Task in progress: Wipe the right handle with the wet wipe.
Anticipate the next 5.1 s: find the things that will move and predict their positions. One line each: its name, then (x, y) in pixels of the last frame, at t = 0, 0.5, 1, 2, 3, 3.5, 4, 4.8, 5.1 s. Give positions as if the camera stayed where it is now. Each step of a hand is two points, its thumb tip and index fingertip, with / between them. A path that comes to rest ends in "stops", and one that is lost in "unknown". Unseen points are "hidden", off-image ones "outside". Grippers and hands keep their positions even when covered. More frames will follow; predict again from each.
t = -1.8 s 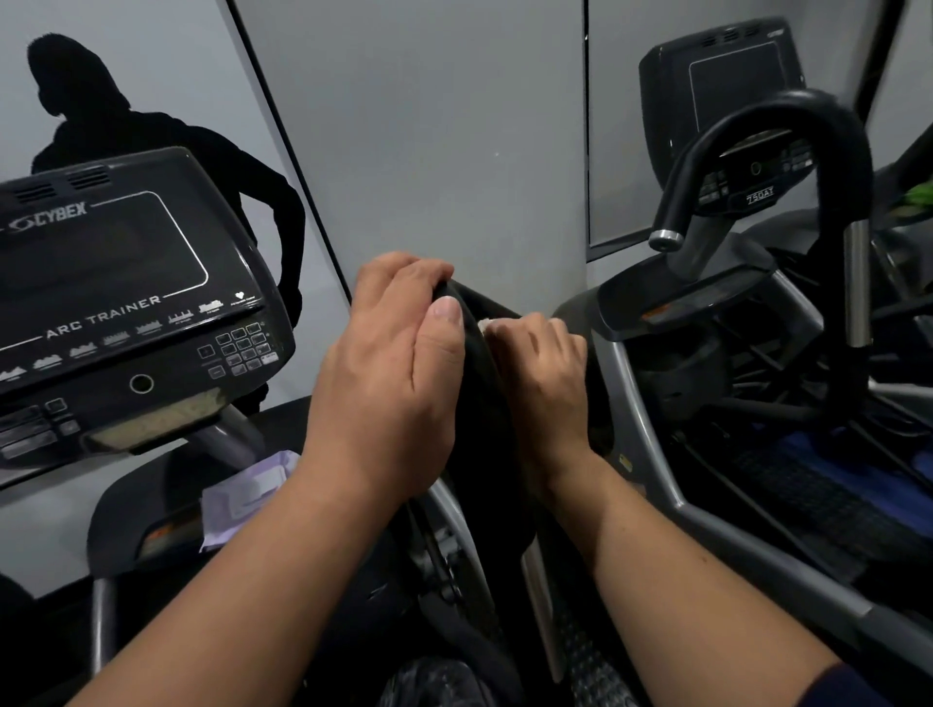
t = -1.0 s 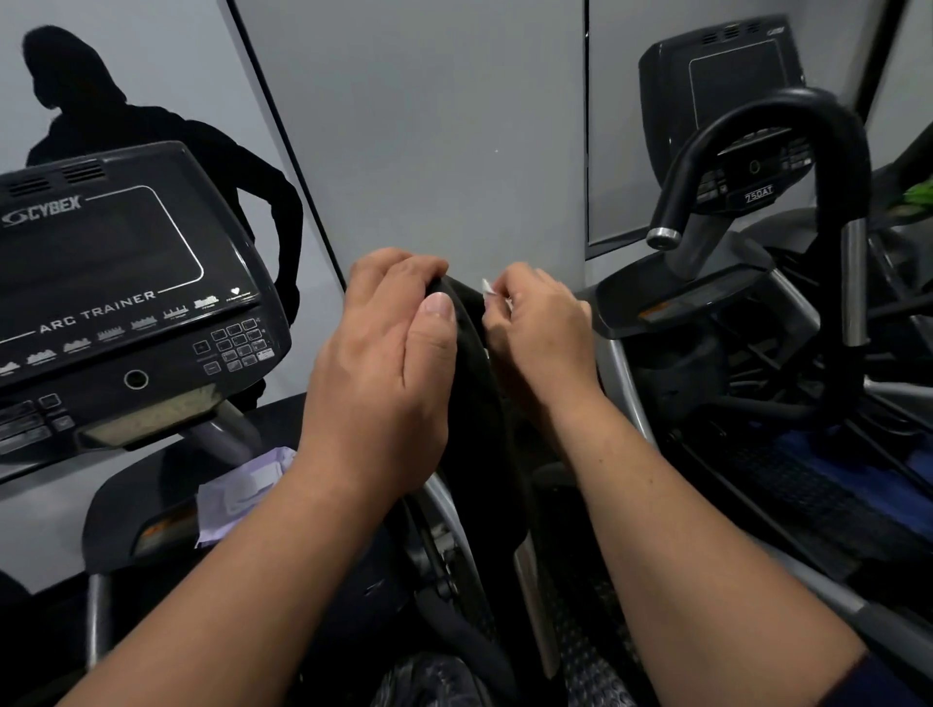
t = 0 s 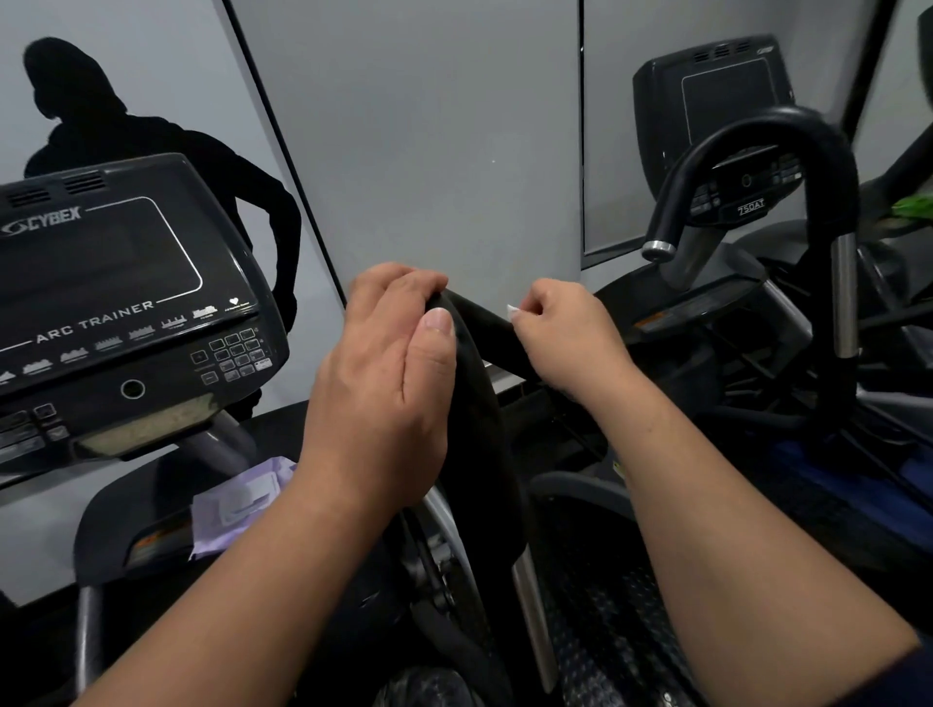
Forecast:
crumpled white wet wipe: (515, 311) (525, 333) (530, 371) (499, 322) (560, 358) (558, 370) (556, 348) (520, 386) hidden
right hand: (520, 305)/(529, 331) (530, 349)/(528, 351) (531, 391)/(532, 387) (502, 342)/(503, 347) (561, 365)/(550, 367) (559, 377)/(557, 368) (557, 358)/(557, 363) (500, 376)/(498, 368) (478, 363)/(467, 361)

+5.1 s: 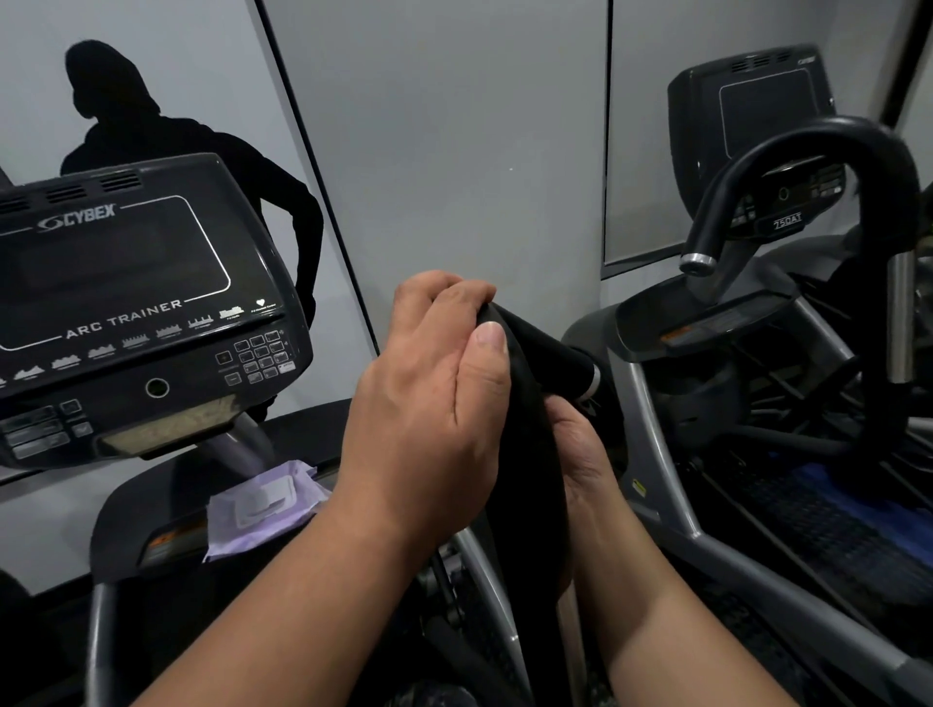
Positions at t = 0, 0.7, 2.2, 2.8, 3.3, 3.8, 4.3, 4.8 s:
crumpled white wet wipe: hidden hidden (534, 321) hidden hidden (570, 342) (570, 551) (564, 574)
left hand: (479, 319)/(496, 293) (481, 317)/(495, 292) (480, 321)/(499, 296) (482, 320)/(506, 293) (483, 320)/(507, 291) (478, 305)/(486, 274) (559, 466)/(530, 463) (566, 487)/(540, 471)
right hand: (512, 375)/(496, 371) (516, 382)/(506, 379) (526, 331)/(520, 325) (505, 307)/(493, 299) (475, 295)/(456, 292) (576, 328)/(585, 301) (579, 570)/(571, 544) (578, 599)/(569, 573)

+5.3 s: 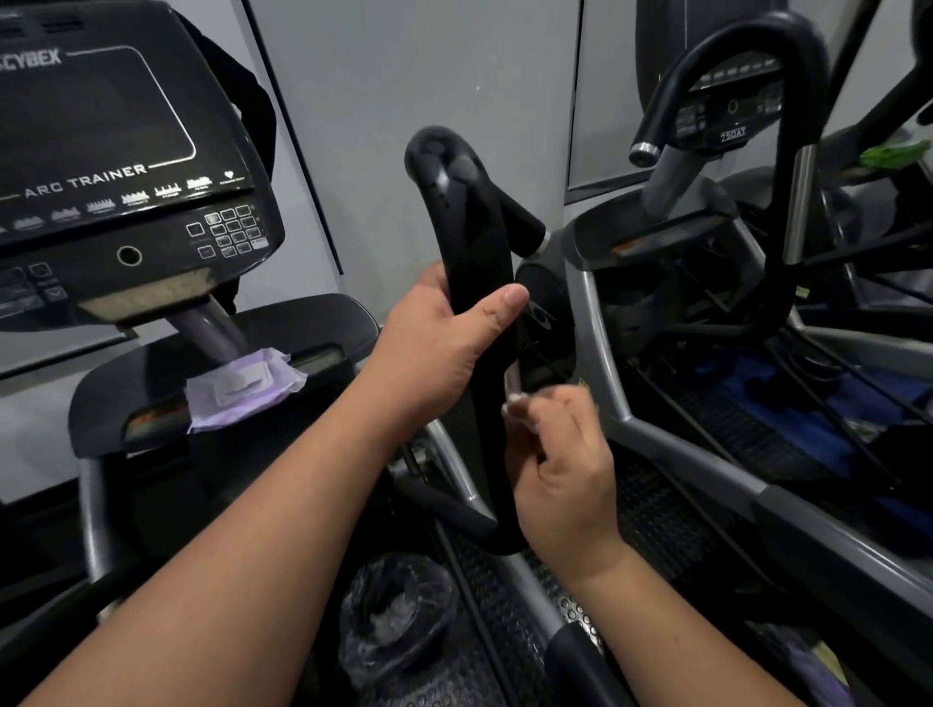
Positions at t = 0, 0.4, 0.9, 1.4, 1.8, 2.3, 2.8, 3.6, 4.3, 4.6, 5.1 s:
crumpled white wet wipe: (515, 407) (505, 383) (494, 408) (525, 361) (523, 397) (524, 358) (525, 388) (523, 386) (521, 384) (513, 414) (491, 417)
right hand: (532, 415)/(518, 404) (523, 386)/(518, 400) (516, 407)/(509, 420) (537, 383)/(524, 361) (540, 420)/(520, 399) (533, 367)/(523, 351) (518, 396)/(510, 389) (498, 380)/(479, 375) (524, 384)/(524, 383) (519, 424)/(518, 418) (508, 416)/(506, 415)

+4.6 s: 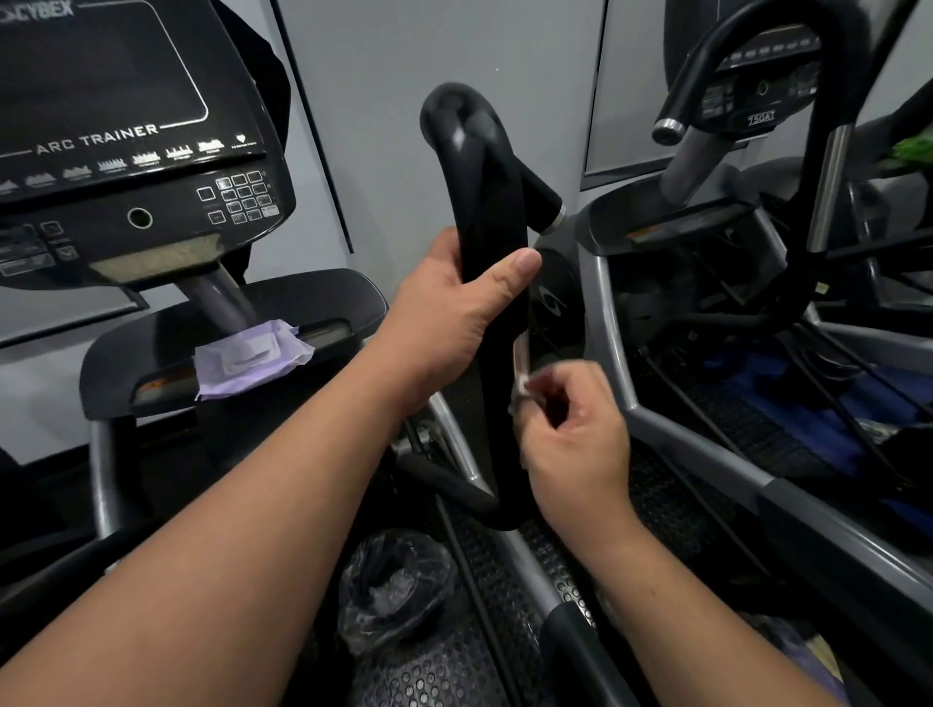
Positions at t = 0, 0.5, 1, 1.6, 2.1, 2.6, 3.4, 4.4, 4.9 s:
crumpled white wet wipe: (520, 389) (498, 392) (475, 380) (467, 374) (464, 357) (493, 356) (475, 385) (510, 457) (528, 475)
left hand: (530, 249)/(506, 237) (529, 254)/(508, 243) (528, 262)/(509, 245) (522, 262)/(520, 250) (506, 237)/(490, 231) (510, 240)/(512, 221) (532, 266)/(511, 256) (535, 272)/(528, 270) (533, 272)/(532, 271)
right hand: (526, 400)/(526, 393) (515, 391)/(513, 390) (489, 386)/(493, 397) (487, 393)/(488, 408) (482, 377)/(479, 388) (502, 367)/(499, 354) (491, 356)/(479, 360) (519, 475)/(520, 460) (531, 487)/(531, 480)

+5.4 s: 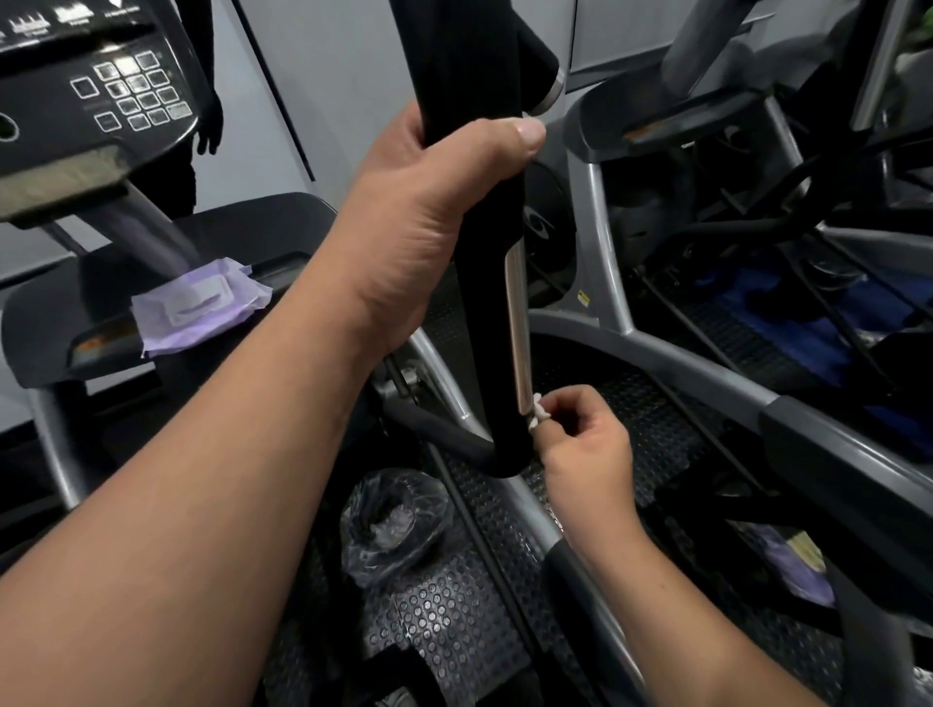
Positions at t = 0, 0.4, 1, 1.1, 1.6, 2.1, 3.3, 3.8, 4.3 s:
crumpled white wet wipe: (538, 411) (538, 422) (537, 406) (533, 419) (509, 421) (484, 424) (481, 428) (479, 428) (462, 422)
left hand: (532, 147)/(527, 139) (531, 146)/(529, 133) (480, 393)/(507, 392) (490, 403)/(508, 398) (495, 433)/(521, 415) (492, 441)/(482, 425) (465, 440)/(488, 433) (462, 437)/(485, 438) (448, 425)/(458, 420)
right hand: (534, 417)/(536, 417) (521, 417)/(527, 418) (523, 411)/(524, 406) (521, 422)/(526, 415) (517, 419)/(513, 412) (479, 369)/(482, 341) (453, 390)/(479, 370) stops

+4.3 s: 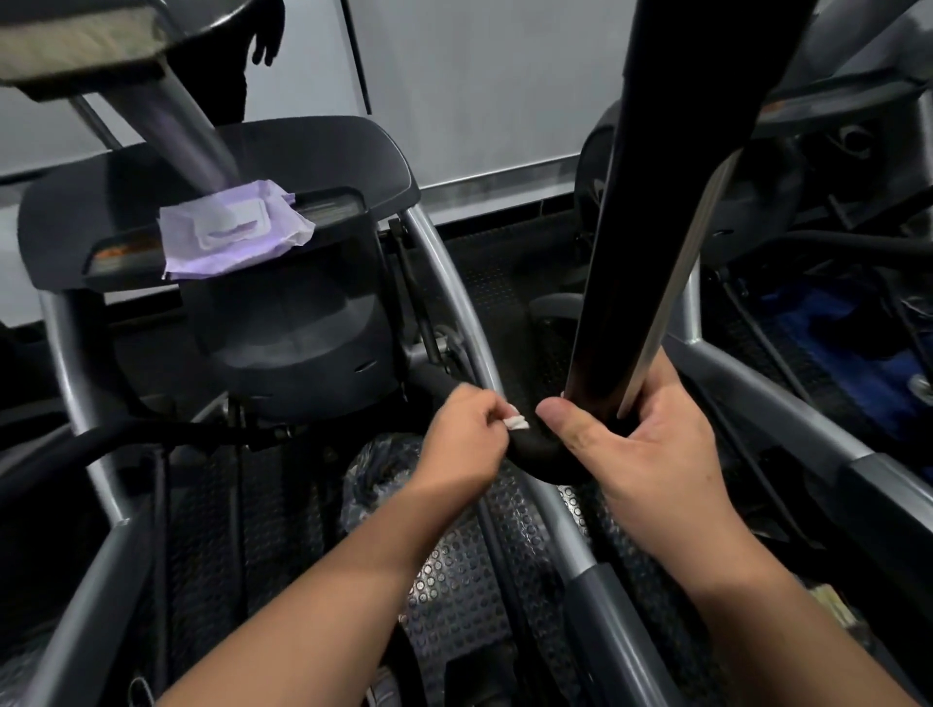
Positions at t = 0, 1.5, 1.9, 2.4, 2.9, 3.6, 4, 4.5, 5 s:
crumpled white wet wipe: (516, 423) (519, 464) (517, 462) (522, 420) (525, 422) (488, 397) (490, 405) (475, 384) (464, 396)
left hand: (497, 421)/(514, 422) (526, 485)/(518, 462) (541, 485)/(521, 469) (500, 420)/(527, 418) (498, 421)/(524, 423) (470, 396)/(491, 390) (480, 411)/(490, 399) (470, 384)/(479, 386) (471, 403)/(467, 416)
right hand: (536, 405)/(579, 387) (544, 405)/(581, 386) (564, 470)/(581, 418) (579, 468)/(586, 474) (493, 497)/(497, 501) (488, 460)/(495, 438) (478, 430)/(479, 399) (493, 438)/(511, 454) (484, 418)/(476, 413)

